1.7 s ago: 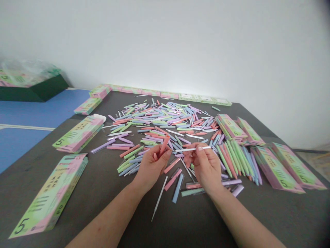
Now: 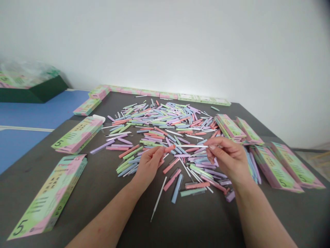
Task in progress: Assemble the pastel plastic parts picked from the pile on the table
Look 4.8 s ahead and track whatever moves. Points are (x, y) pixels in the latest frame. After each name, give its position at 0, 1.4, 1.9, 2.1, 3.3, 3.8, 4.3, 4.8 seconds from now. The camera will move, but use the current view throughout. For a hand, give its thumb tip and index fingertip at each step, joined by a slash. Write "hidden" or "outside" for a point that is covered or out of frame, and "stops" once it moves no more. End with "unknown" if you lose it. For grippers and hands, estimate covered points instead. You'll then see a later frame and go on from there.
pink pen front section: (167, 150) (173, 158) (171, 150) (172, 151) (170, 152) (171, 153) stops
white pen refill: (193, 146) (188, 153) (178, 141) (179, 142) (181, 146) (183, 148) stops
pink pen barrel: hidden hidden hidden hidden (213, 141) (217, 140) (208, 144) (207, 146)
left hand: (164, 148)/(168, 154) (175, 155)/(172, 168) (169, 150)/(172, 158) (169, 150)/(175, 157) (169, 150)/(170, 158) (170, 151)/(173, 159) (170, 151)/(174, 157) (169, 151)/(171, 156)
right hand: (211, 147)/(206, 144) (196, 149)/(196, 149) (169, 166)/(168, 168) (163, 170)/(163, 174) (212, 142)/(211, 140) (215, 141)/(214, 139) (206, 146)/(205, 143) (204, 149)/(203, 145)

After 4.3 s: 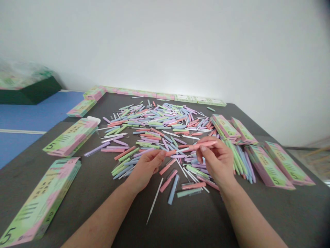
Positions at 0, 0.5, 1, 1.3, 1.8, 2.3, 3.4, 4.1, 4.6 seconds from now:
pink pen barrel: (203, 145) (202, 147) (189, 154) (189, 154) (189, 155) (187, 155) (185, 153) (183, 154) (183, 152)
right hand: (201, 147)/(200, 144) (199, 150)/(198, 146) (188, 158)/(186, 153) (188, 157)/(186, 152) (187, 158)/(184, 153) (185, 156)/(183, 155) (189, 157)/(189, 151) (189, 151)/(187, 158) (188, 155)/(186, 147)

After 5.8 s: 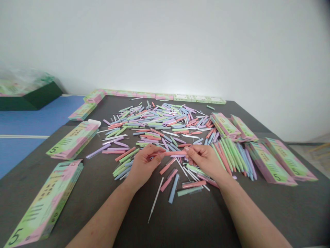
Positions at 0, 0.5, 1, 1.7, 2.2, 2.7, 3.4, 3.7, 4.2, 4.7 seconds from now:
left hand: (164, 155)/(165, 153) (164, 154)/(165, 152) (164, 155)/(165, 152) (165, 156)/(167, 154) (165, 153)/(166, 150) (163, 152)/(164, 154) (162, 154)/(164, 153) (164, 155)/(164, 154) (159, 148)/(159, 157) (162, 151)/(162, 153)
right hand: (185, 149)/(187, 161) (183, 155)/(182, 146) (183, 154)/(181, 152) (183, 152)/(187, 163) (183, 154)/(179, 149) (183, 154)/(180, 153) (181, 154)/(180, 154) (181, 152)/(182, 155) (182, 152)/(182, 152) (182, 151)/(182, 151)

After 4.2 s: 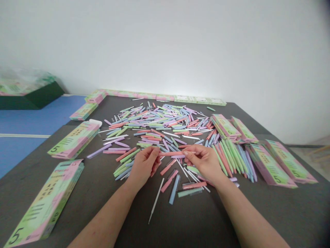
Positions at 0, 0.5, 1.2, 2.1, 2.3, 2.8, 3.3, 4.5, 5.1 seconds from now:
pink pen front section: (163, 154) (164, 154) (162, 153) (161, 151) (159, 150) (194, 132) hidden hidden hidden
pink pen barrel: (180, 153) (181, 153) (178, 156) (175, 160) (174, 159) (206, 142) hidden hidden hidden
left hand: (160, 149)/(160, 158) (163, 152)/(163, 154) (160, 148)/(160, 152) (160, 148)/(160, 146) (159, 146)/(156, 139) (160, 150)/(156, 143) (160, 150)/(159, 148) (161, 153)/(162, 151) (169, 169)/(167, 168)
right hand: (183, 153)/(183, 152) (183, 152)/(183, 152) (178, 156)/(176, 159) (176, 163)/(174, 166) (177, 162)/(175, 165) (207, 143)/(205, 147) (226, 148)/(235, 155) (186, 145)/(184, 147) (182, 147)/(185, 149)

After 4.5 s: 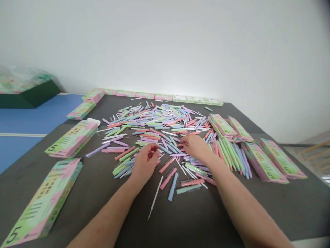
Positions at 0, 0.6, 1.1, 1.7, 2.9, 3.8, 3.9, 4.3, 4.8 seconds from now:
pink pen tube: (167, 165) (168, 163) (167, 159) (161, 148) (161, 149) (161, 152) stops
small pink pen tip: hidden hidden hidden hidden hidden (177, 145) (176, 146) (171, 156) (171, 157)
left hand: (160, 152)/(161, 149) (167, 168)/(166, 166) (164, 162)/(164, 164) (161, 155)/(160, 150) (161, 156)/(160, 146) (165, 152)/(164, 151) stops
right hand: (185, 144)/(182, 146) (180, 145)/(183, 148) (192, 132)/(193, 135) (178, 146)/(179, 147) (184, 135)/(184, 136) (179, 150)/(175, 145) (179, 153)/(175, 146) (172, 158)/(172, 156) (172, 155)/(172, 158)

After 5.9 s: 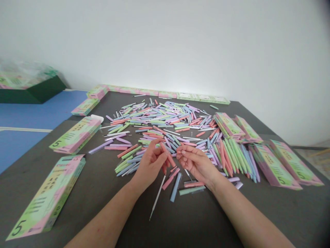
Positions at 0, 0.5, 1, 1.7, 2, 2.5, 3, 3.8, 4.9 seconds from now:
pink pen tube: (168, 154) (161, 148) (161, 149) (175, 153) (175, 154) (175, 154) (169, 150) (170, 150) (173, 153)
small pink pen tip: (174, 155) (174, 155) (174, 155) (186, 151) hidden hidden hidden hidden hidden
white pen refill: (184, 167) (184, 167) (184, 167) (184, 167) (184, 167) (184, 167) (184, 161) (185, 152) (198, 145)
left hand: (170, 153)/(167, 142) (157, 143)/(157, 144) (157, 144)/(156, 144) (171, 154)/(171, 154) (173, 157)/(175, 155) (174, 158)/(177, 159) (170, 153)/(173, 153) (171, 154)/(174, 152) (172, 157)/(175, 156)
right hand: (182, 153)/(178, 150) (183, 151)/(181, 148) (179, 158)/(173, 156) (186, 150)/(184, 150) (186, 151)/(182, 149) (186, 149)/(181, 149) (183, 164)/(186, 166) (187, 157)/(185, 155) (195, 145)/(190, 146)

